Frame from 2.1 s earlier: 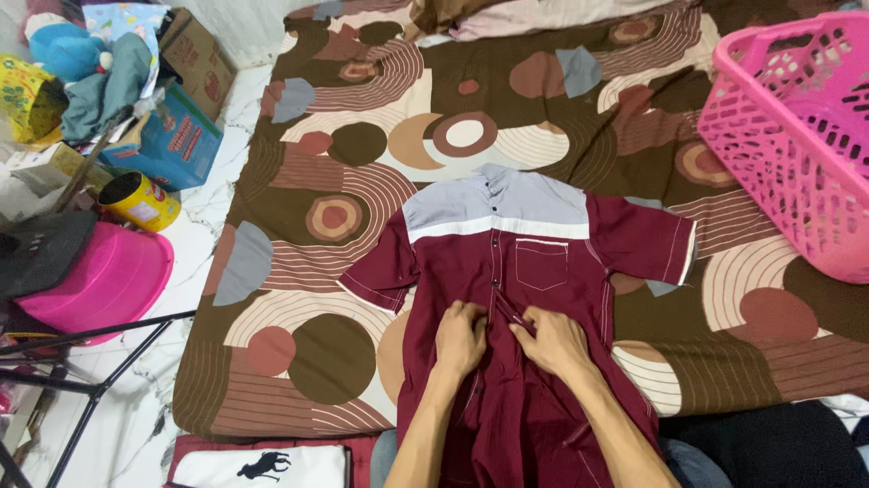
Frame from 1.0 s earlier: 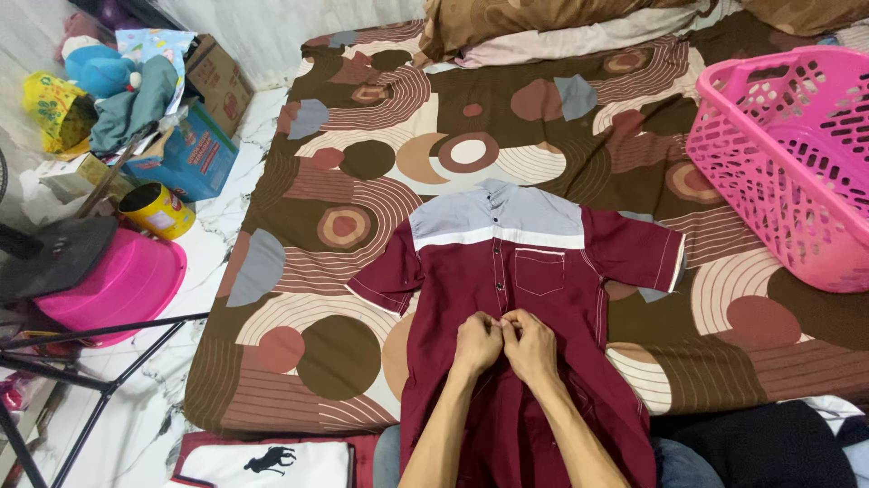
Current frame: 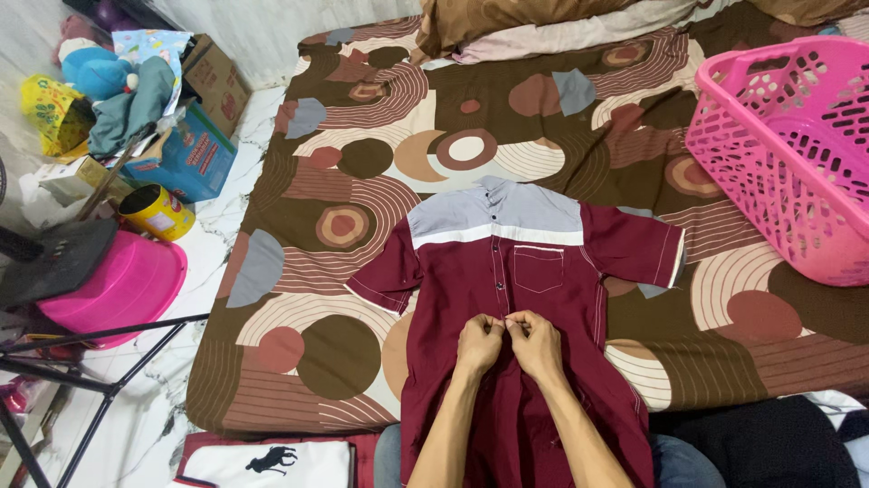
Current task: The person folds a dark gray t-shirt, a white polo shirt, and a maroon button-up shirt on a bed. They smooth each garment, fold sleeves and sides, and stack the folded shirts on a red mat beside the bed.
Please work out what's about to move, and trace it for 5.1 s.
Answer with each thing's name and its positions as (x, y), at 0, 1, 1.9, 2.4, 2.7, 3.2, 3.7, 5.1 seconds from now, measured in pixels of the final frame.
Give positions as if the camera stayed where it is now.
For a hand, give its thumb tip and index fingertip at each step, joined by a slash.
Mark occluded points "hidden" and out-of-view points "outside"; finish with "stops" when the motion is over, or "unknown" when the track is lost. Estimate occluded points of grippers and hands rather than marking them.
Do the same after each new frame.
left hand: (498, 321)/(498, 326) (488, 320)/(493, 324) (491, 318)/(496, 324) (490, 317)/(492, 328) (488, 318)/(490, 330) (492, 320)/(493, 327) (482, 333)/(485, 326) (476, 371)/(479, 374)
right hand: (511, 322)/(509, 320) (498, 324)/(497, 316) (501, 327)/(499, 318) (502, 327)/(501, 320) (501, 329)/(498, 322) (501, 323)/(502, 323) (517, 331)/(525, 337) (513, 377)/(515, 378)

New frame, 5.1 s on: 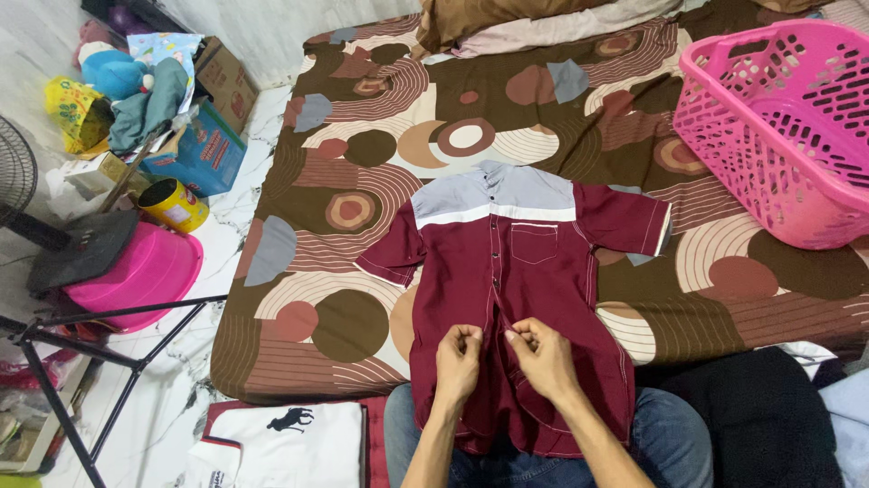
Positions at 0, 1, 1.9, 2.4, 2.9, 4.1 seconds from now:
left hand: (477, 332)/(479, 335) (494, 341)/(493, 344) (493, 341)/(495, 345) (494, 346)/(496, 349) (497, 338)/(496, 345) (526, 478)/(538, 470)
right hand: (510, 333)/(512, 335) (506, 342)/(504, 343) (512, 343)/(503, 336) (507, 347)/(504, 342) (506, 346)/(506, 342) (552, 450)/(543, 438)

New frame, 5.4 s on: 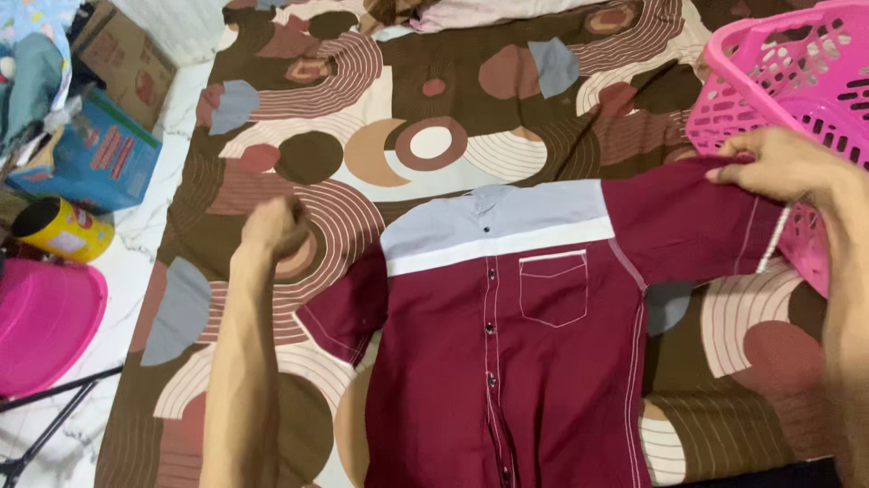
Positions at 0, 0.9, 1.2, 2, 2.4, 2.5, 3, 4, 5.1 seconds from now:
maroon button-up shirt with gray yoke: (505, 359) (515, 223) outside (488, 276) (474, 272) (472, 281) (440, 304) outside (480, 294)
left hand: (312, 226)/(308, 220) (270, 2)/outside outside (427, 428)/(400, 371) (474, 480)/(491, 444) outside/(466, 459) (61, 487)/(55, 393) outside (289, 346)/(293, 341)
right hand: (711, 187)/(722, 175) outside outside outside/(575, 487) (576, 347)/(570, 289) (581, 315)/(580, 260) (728, 268)/(705, 239) unknown

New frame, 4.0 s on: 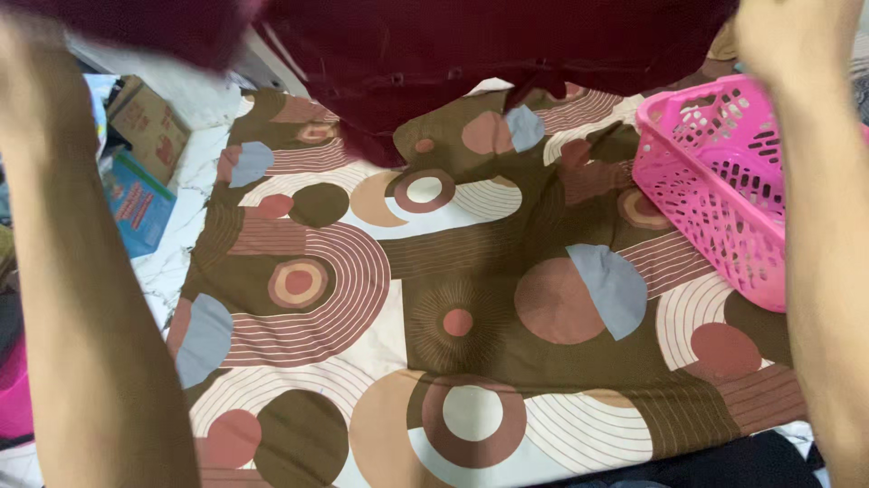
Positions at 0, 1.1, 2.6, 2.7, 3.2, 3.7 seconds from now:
maroon button-up shirt with gray yoke: (468, 47) (469, 302) (484, 341) (488, 339) (480, 334) (483, 346)
left hand: (69, 77)/(46, 51) (302, 346)/(305, 344) (324, 432)/(309, 426) (321, 439)/(304, 428) (308, 355)/(296, 351) (364, 247)/(346, 248)

